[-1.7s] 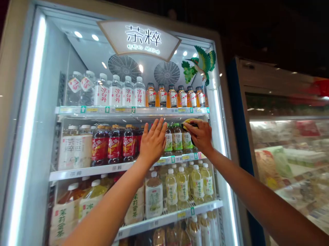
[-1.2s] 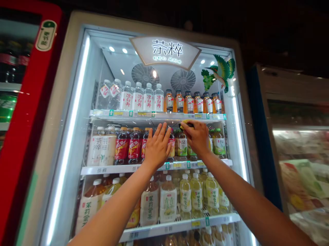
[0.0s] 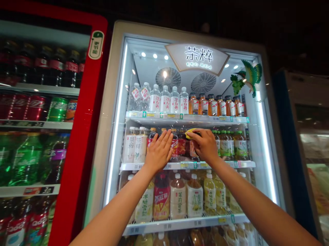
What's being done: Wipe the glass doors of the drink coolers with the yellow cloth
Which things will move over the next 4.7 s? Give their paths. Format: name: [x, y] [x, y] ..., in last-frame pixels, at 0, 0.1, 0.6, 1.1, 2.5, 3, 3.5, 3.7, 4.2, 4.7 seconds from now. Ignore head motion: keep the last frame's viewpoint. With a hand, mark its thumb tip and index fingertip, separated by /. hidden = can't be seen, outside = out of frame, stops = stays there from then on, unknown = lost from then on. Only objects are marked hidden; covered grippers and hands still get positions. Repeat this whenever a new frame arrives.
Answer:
yellow cloth with black trim: [191, 133] [193, 126] [177, 132] [159, 131] [110, 138] [109, 120] [121, 109] [131, 106] [145, 110] [167, 113]
left hand: [171, 148]/[174, 133] [168, 148]/[171, 133] [156, 153]/[156, 138] [142, 157]/[141, 140] [112, 174]/[109, 156] [114, 151]/[113, 136] [116, 127]/[115, 113] [119, 124]/[118, 111] [135, 123]/[135, 110] [150, 122]/[150, 109]
right hand: [192, 136]/[186, 132] [193, 130]/[188, 124] [176, 136]/[171, 132] [159, 134]/[155, 130] [109, 138]/[106, 137] [112, 121]/[105, 119] [128, 114]/[123, 106] [134, 114]/[129, 106] [147, 120]/[139, 109] [166, 124]/[162, 111]

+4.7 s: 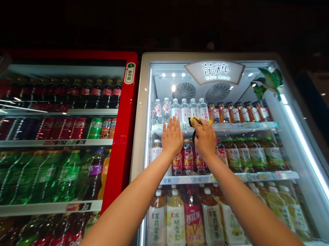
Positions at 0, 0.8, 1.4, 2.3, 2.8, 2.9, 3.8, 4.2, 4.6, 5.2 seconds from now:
yellow cloth with black trim: [195, 122] [198, 120] [213, 114] [223, 121] [233, 120] [233, 116] [256, 126] [274, 124] [290, 118] [301, 125]
left hand: [180, 132]/[178, 120] [194, 132]/[192, 118] [205, 132]/[203, 118] [219, 132]/[217, 118] [229, 132]/[225, 119] [230, 131]/[226, 117] [245, 135]/[244, 121] [253, 134]/[251, 120] [263, 132]/[263, 117] [275, 134]/[275, 120]
right hand: [196, 132]/[190, 120] [203, 129]/[195, 118] [219, 123]/[211, 112] [229, 130]/[220, 119] [239, 129]/[230, 119] [240, 123]/[231, 113] [264, 133]/[256, 123] [276, 131]/[269, 119] [290, 125]/[286, 114] [303, 129]/[300, 119]

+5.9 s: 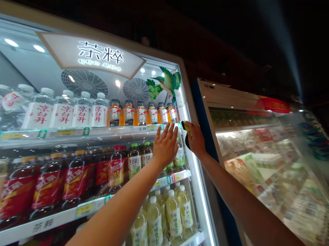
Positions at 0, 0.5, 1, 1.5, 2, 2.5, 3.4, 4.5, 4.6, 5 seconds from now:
yellow cloth with black trim: [186, 127] [187, 126] [178, 113] [164, 110] [151, 108] [141, 108] [124, 120] [112, 107] [102, 114] [95, 113]
left hand: [177, 143]/[178, 127] [180, 141]/[180, 126] [167, 136]/[167, 122] [154, 130]/[156, 115] [143, 130]/[143, 114] [133, 134]/[133, 118] [136, 134]/[132, 116] [123, 120]/[126, 109] [117, 126]/[119, 114] [106, 124]/[109, 112]
right hand: [190, 132]/[186, 122] [190, 132]/[187, 123] [180, 118]/[177, 110] [168, 115]/[163, 107] [157, 113]/[150, 104] [146, 113]/[139, 104] [140, 110]/[131, 105] [147, 133]/[139, 118] [143, 136]/[135, 121] [124, 137]/[113, 120]

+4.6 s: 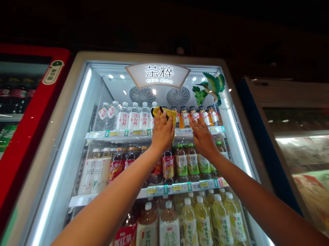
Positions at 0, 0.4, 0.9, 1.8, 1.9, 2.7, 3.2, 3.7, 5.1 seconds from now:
yellow cloth with black trim: [164, 116] [160, 115] [156, 116] [154, 123] [158, 119] [154, 118] [137, 123] [129, 123] [76, 145]
left hand: [174, 125]/[176, 116] [167, 124]/[168, 114] [163, 126]/[164, 114] [162, 132]/[163, 120] [166, 127]/[165, 115] [158, 128]/[162, 118] [143, 134]/[143, 119] [134, 133]/[134, 118] [83, 156]/[85, 139]
right hand: [195, 134]/[187, 121] [180, 134]/[172, 120] [166, 129]/[161, 117] [179, 137]/[173, 124] [181, 135]/[176, 122] [173, 139]/[164, 122] [150, 138]/[143, 124] [138, 137]/[133, 126] [82, 160]/[81, 144]

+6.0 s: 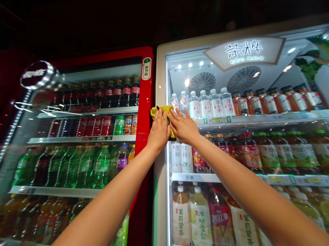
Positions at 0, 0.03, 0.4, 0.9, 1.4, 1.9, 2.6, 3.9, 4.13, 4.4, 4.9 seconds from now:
yellow cloth with black trim: [163, 116] [164, 117] [170, 102] [180, 100] [214, 100] [242, 99] [273, 86] outside outside outside outside
left hand: [169, 125]/[167, 111] [169, 127]/[167, 112] [177, 109]/[176, 96] [187, 110]/[185, 97] [218, 113]/[224, 94] [248, 111]/[254, 94] [279, 101]/[286, 84] outside outside outside outside
right hand: [171, 125]/[168, 113] [171, 126]/[168, 114] [179, 110]/[174, 101] [190, 110]/[185, 100] [225, 110]/[219, 99] [254, 109]/[247, 98] [288, 101]/[278, 89] outside outside outside outside

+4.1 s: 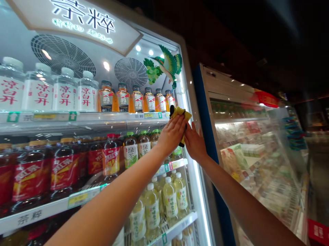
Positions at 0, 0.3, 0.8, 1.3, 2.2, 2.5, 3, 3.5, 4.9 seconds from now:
yellow cloth with black trim: [180, 118] [187, 115] [195, 131] [188, 150] [126, 160] [65, 168] outside outside hidden
left hand: [183, 129]/[187, 119] [191, 126]/[195, 117] [196, 145]/[202, 136] [186, 165]/[192, 153] [126, 184]/[129, 163] [78, 193]/[77, 166] outside outside unknown
right hand: [186, 134]/[181, 123] [195, 133]/[190, 121] [201, 152]/[196, 140] [189, 169]/[187, 156] [137, 179]/[130, 159] [92, 188]/[83, 163] [0, 239]/outside outside unknown

